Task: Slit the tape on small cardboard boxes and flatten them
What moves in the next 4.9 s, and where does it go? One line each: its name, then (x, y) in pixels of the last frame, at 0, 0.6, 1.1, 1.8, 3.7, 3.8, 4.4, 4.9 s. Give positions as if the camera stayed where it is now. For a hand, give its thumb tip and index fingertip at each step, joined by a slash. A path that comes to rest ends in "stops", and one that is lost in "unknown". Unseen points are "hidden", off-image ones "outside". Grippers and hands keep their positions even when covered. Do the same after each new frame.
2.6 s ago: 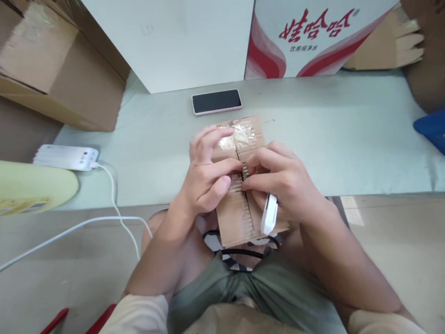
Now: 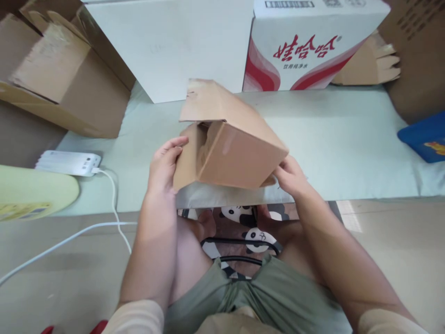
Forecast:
small brown cardboard box: (231, 139) (226, 144) (234, 136) (233, 160) (235, 189) (238, 183) (205, 115) (276, 106)
left hand: (184, 147)/(183, 141) (201, 173)/(186, 127) (198, 158)/(199, 149) unknown
right hand: (262, 162)/(255, 156) (257, 168)/(266, 137) (269, 152)/(289, 129) (294, 150)/(287, 144) (277, 151)/(283, 132) (279, 147)/(294, 125) (293, 157)/(267, 155) (311, 146)/(313, 150)

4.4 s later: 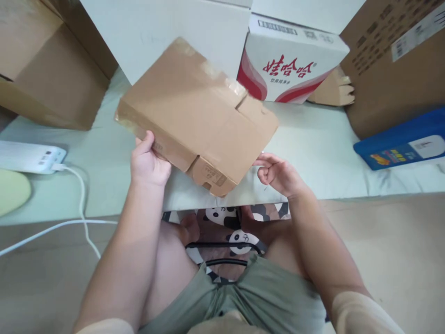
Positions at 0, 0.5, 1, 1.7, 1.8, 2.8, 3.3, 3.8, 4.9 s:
small brown cardboard box: (197, 116) (267, 114) (417, 67) (333, 89) stops
small brown cardboard box: (45, 67) (45, 67) (45, 67) (45, 67) (45, 67) (106, 123) (182, 187) (190, 177) (208, 173)
left hand: (151, 131)/(145, 123) (174, 129)/(170, 130) (184, 138)/(186, 142) (152, 124)/(150, 150) (138, 123)/(142, 149) outside (102, 125)/(128, 126) (96, 136)/(133, 133) unknown
right hand: (283, 160)/(258, 158) (297, 151)/(297, 156) (382, 109)/(393, 112) (239, 128)/(240, 125) (216, 127)/(214, 123) (143, 140)/(124, 133) (245, 216)/(232, 223) (253, 208)/(245, 176) (246, 204)/(236, 179)

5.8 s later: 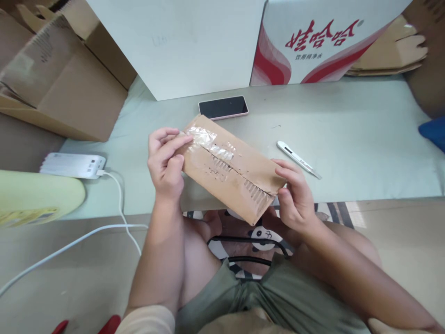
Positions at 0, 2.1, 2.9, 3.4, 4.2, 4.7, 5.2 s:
small brown cardboard box: (233, 169) (224, 116) (255, 147) stops
white utility knife: (298, 159) (298, 159) (298, 159) (298, 159) (412, 180) (315, 193) (319, 195)
left hand: (181, 152)/(191, 140) (171, 140)/(183, 143) (221, 152)/(216, 143) (235, 177)/(244, 159) (237, 177)/(248, 158) stops
right hand: (279, 191)/(272, 169) (267, 205)/(250, 175) (277, 188)/(270, 182) (289, 184)/(281, 185) (354, 152)/(378, 160) (280, 176)/(282, 179) unknown

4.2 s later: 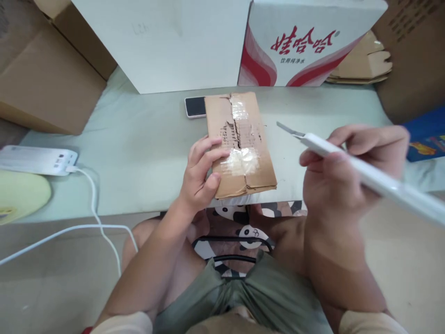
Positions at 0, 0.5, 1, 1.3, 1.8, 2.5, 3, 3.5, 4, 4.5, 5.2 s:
white utility knife: (365, 173) (289, 188) (293, 189) (295, 190) (285, 193) (280, 205) (284, 205) (284, 204) (287, 203) (290, 207) (304, 204)
right hand: (322, 149)/(342, 157) (259, 173)/(260, 176) unknown

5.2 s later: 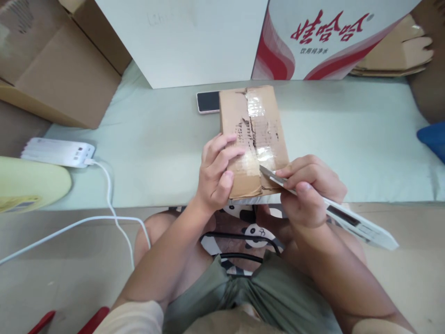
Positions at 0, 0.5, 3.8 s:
small brown cardboard box: (254, 143) (253, 143) (242, 152)
left hand: (233, 174)/(244, 155) (233, 174)/(244, 155) (179, 130)/(195, 132)
right hand: (295, 181)/(284, 194) (285, 182)/(280, 194) (314, 147)/(308, 135)

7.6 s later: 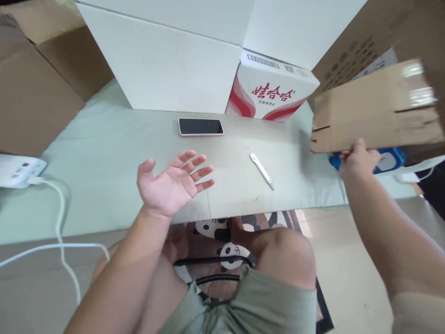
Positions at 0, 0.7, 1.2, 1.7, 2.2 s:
small brown cardboard box: (375, 109) (300, 120) stops
left hand: (151, 152)/(189, 154) (137, 145)/(140, 160) (66, 162)/(57, 177) (97, 156)/(87, 168) (105, 154)/(98, 163)
right hand: (356, 127)/(359, 144) (225, 148)/(222, 145) (131, 136)/(118, 126) (210, 143)/(209, 124) (202, 143)/(201, 124)

